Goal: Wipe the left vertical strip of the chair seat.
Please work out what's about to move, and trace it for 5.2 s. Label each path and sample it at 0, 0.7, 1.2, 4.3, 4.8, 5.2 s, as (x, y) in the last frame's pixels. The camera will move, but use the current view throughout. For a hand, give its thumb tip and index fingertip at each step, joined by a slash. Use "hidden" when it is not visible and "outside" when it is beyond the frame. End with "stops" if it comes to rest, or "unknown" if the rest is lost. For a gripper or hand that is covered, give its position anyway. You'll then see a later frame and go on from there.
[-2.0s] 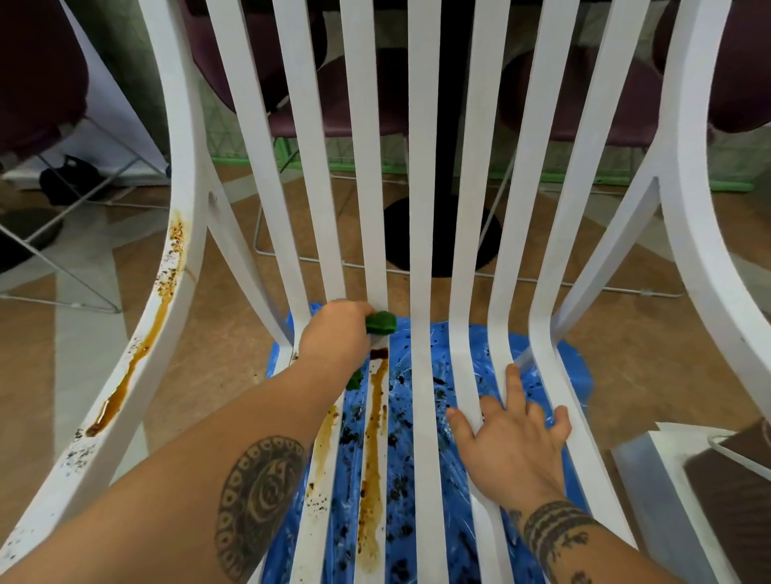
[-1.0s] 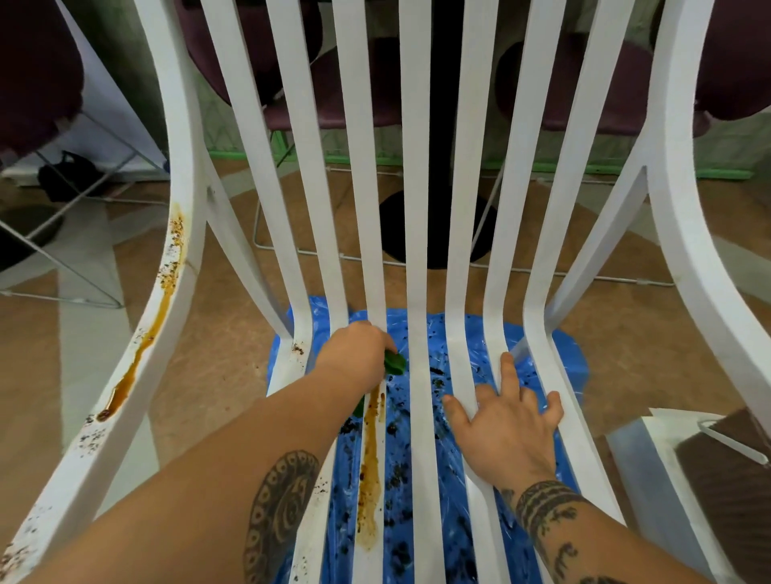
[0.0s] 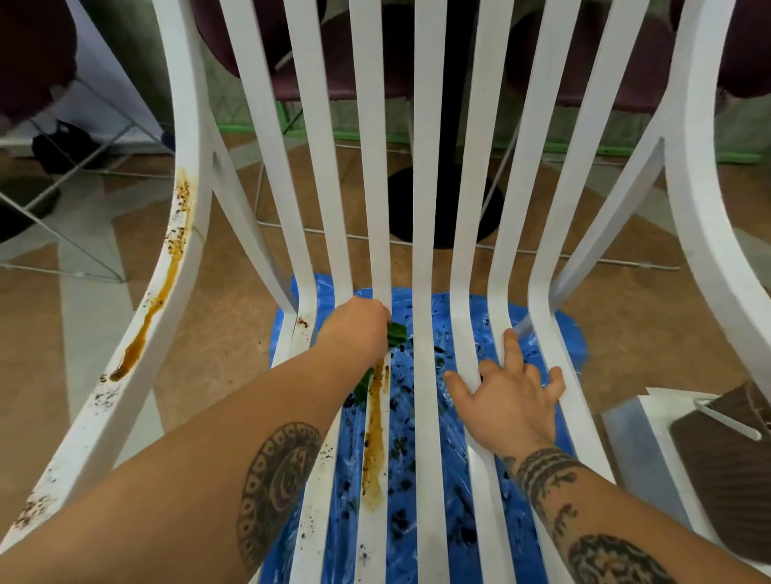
green cleaning cloth: (394, 335) (376, 373) (417, 352) outside outside outside
left hand: (365, 334)/(380, 327) (373, 352)/(360, 335) (286, 341)/(292, 314) (232, 557)/(229, 491) outside outside
right hand: (449, 369)/(475, 383) (420, 351)/(421, 330) (412, 322)/(411, 317) outside outside/(450, 547) outside

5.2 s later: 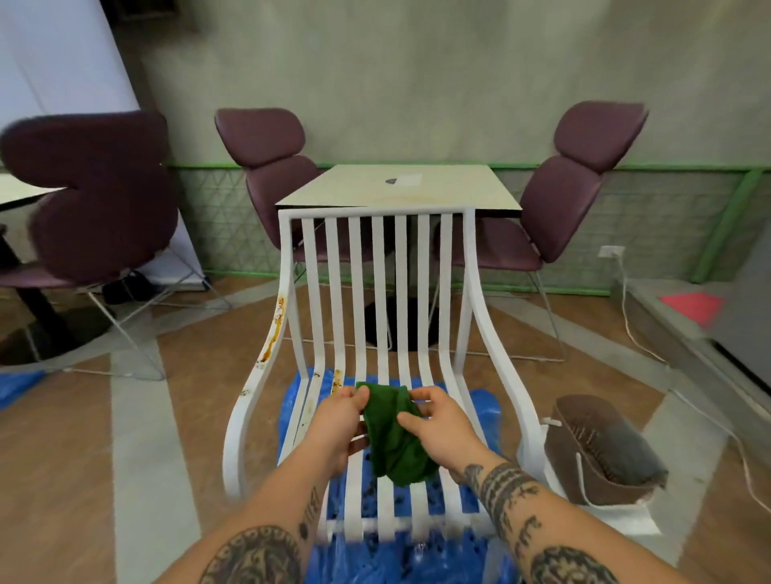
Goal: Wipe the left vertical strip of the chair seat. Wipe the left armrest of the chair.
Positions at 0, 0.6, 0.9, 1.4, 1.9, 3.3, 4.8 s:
green cleaning cloth: (393, 434) (378, 408) (357, 387) (377, 388) (413, 420) (354, 359) (330, 401)
left hand: (364, 391)/(376, 398) (363, 342)/(373, 350) (349, 294)/(357, 304) (327, 336)/(332, 349) (402, 393)/(407, 399) (291, 408)/(295, 406) (304, 428)/(300, 418)
right hand: (398, 413)/(406, 395) (383, 376)/(390, 371) (391, 381)/(394, 401) (416, 339)/(394, 354) (410, 359)/(398, 377) (351, 356)/(351, 348) (339, 401)/(331, 397)

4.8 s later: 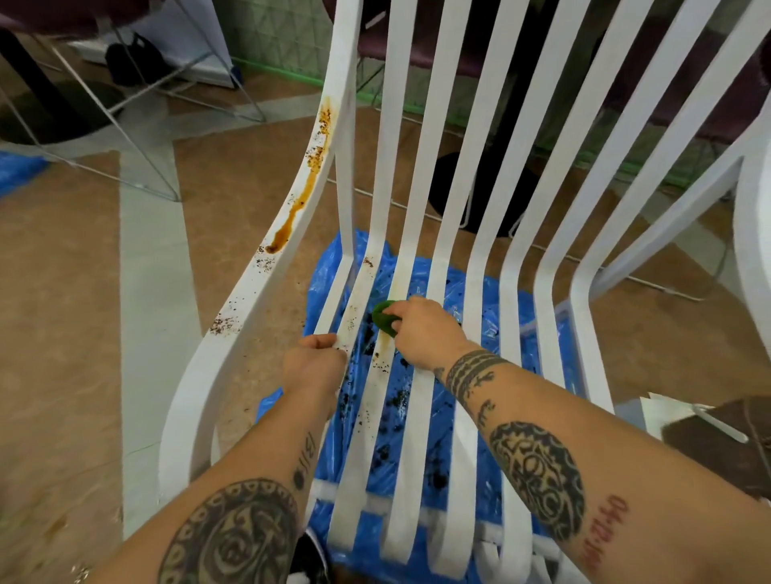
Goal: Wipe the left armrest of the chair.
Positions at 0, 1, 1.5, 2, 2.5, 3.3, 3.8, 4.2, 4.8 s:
green cleaning cloth: (384, 317) (373, 373) (360, 415) (353, 536) (446, 526) outside outside outside (457, 462)
left hand: (338, 352)/(334, 334) (336, 350)/(334, 332) (322, 382)/(323, 368) (325, 422)/(323, 386) (412, 445)/(434, 457) (471, 565)/(461, 582) outside outside (385, 409)/(404, 420)
right hand: (400, 324)/(386, 309) (397, 372)/(375, 365) (380, 427)/(367, 403) (388, 539)/(374, 515) (454, 488)/(436, 439) outside/(560, 561) outside/(597, 573) outside/(607, 495) (474, 435)/(489, 412)

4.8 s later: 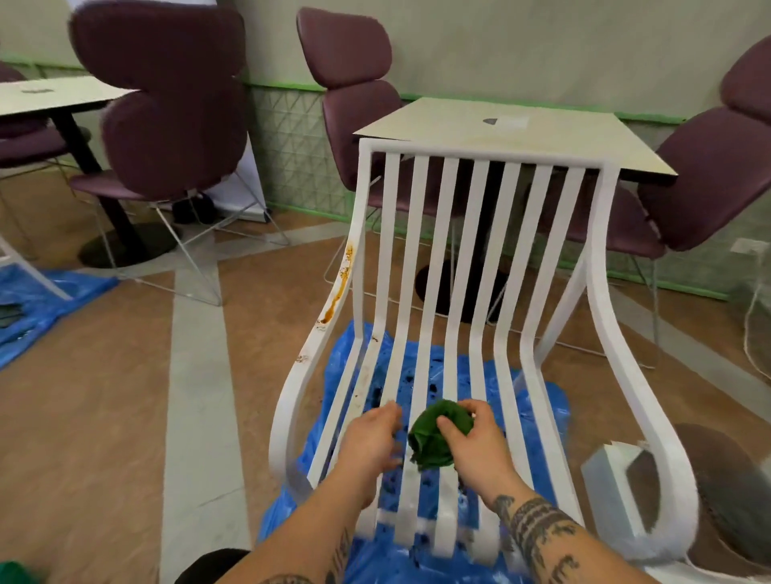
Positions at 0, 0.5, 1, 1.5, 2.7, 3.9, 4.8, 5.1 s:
green cleaning cloth: (435, 434) (380, 420) (389, 374) (391, 344) (405, 398) (437, 387) (400, 362) (381, 322)
left hand: (392, 401)/(403, 412) (335, 411)/(339, 413) (333, 394)/(336, 399) (340, 396)/(339, 401) (389, 365)/(401, 375) (418, 373)/(418, 363) (335, 408)/(344, 409) (347, 395)/(350, 393)
right hand: (442, 415)/(451, 404) (376, 408)/(387, 407) (387, 362)/(397, 360) (403, 342)/(399, 336) (406, 368)/(399, 373) (452, 356)/(431, 364) (396, 352)/(404, 341) (382, 329)/(380, 314)

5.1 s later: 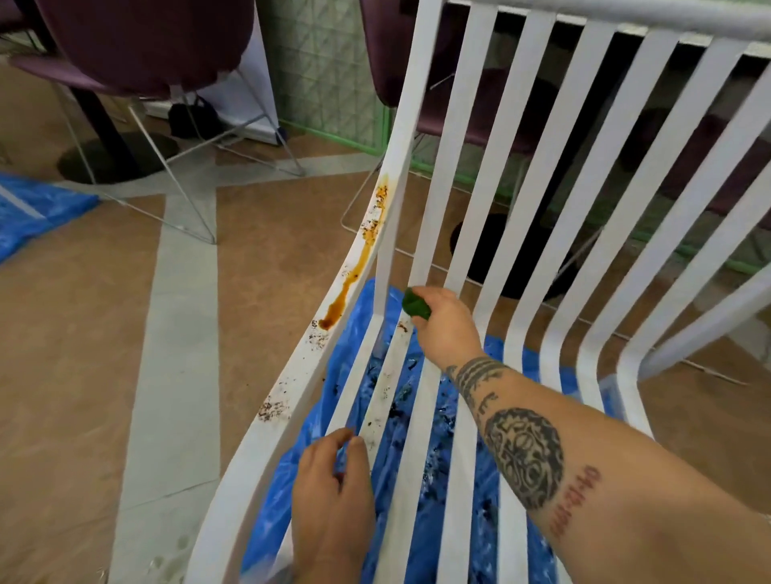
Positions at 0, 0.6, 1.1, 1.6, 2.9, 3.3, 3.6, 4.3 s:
green cleaning cloth: (416, 305) (413, 311) (406, 315) (395, 347) (374, 459) (356, 466) (332, 550) outside
left hand: (355, 433)/(359, 425) (352, 431)/(353, 422) (351, 432)/(348, 419) (348, 430)/(346, 418) (317, 434)/(332, 434) (316, 565)/(323, 527) outside/(322, 536) (319, 532)/(319, 486)
right hand: (417, 317)/(415, 291) (426, 306)/(409, 295) (414, 308)/(400, 300) (405, 348)/(388, 335) (372, 447)/(356, 439) (366, 475)/(353, 453) (351, 559)/(324, 544) outside

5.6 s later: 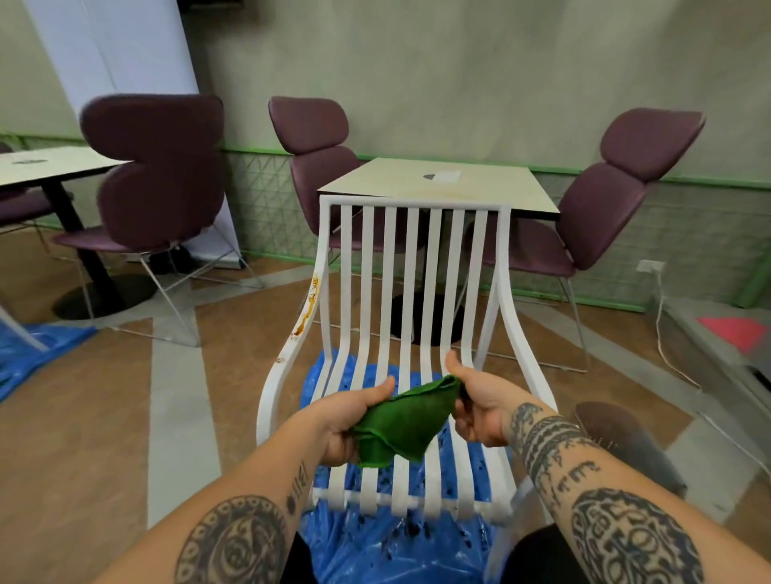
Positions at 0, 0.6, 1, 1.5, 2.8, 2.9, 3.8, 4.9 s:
green cleaning cloth: (405, 423) (398, 418) (417, 420) (394, 400) (356, 383) (361, 389) (340, 320) (334, 405)
left hand: (400, 384)/(399, 418) (351, 373)/(376, 410) (399, 399)/(385, 376) (387, 382)/(386, 376) (322, 381)/(318, 380) (324, 381)/(320, 379) (326, 387)/(323, 385) (305, 370)/(309, 376)
right hand: (443, 351)/(449, 388) (420, 377)/(424, 359) (415, 379)/(413, 364) (398, 388)/(401, 362) (368, 377)/(349, 379) (365, 379)/(348, 385) (353, 327)/(337, 312) (342, 402)/(323, 403)

